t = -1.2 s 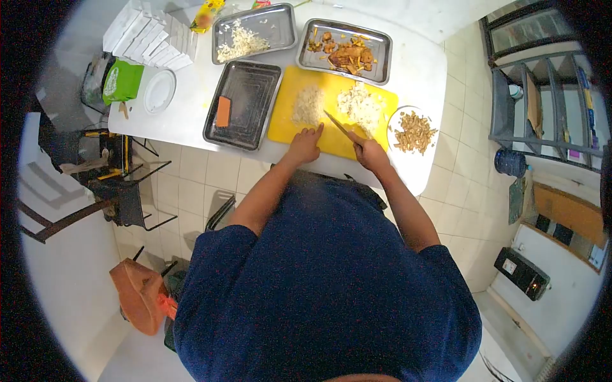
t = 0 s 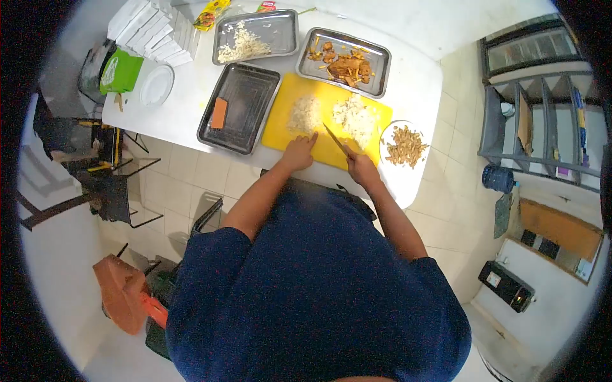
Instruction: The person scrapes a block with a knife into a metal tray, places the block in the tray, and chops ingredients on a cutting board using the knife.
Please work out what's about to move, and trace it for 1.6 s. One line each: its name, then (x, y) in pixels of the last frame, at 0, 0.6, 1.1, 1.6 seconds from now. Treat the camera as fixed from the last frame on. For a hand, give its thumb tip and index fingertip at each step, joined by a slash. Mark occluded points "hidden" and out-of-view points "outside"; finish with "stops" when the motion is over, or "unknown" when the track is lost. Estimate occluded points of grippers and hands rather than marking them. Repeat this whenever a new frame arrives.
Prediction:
kitchen knife: (338, 142) (332, 139) (333, 145) (328, 157)
right hand: (348, 160)/(345, 146) (342, 156)/(338, 142) (338, 159)/(338, 147) (332, 168)/(333, 155)

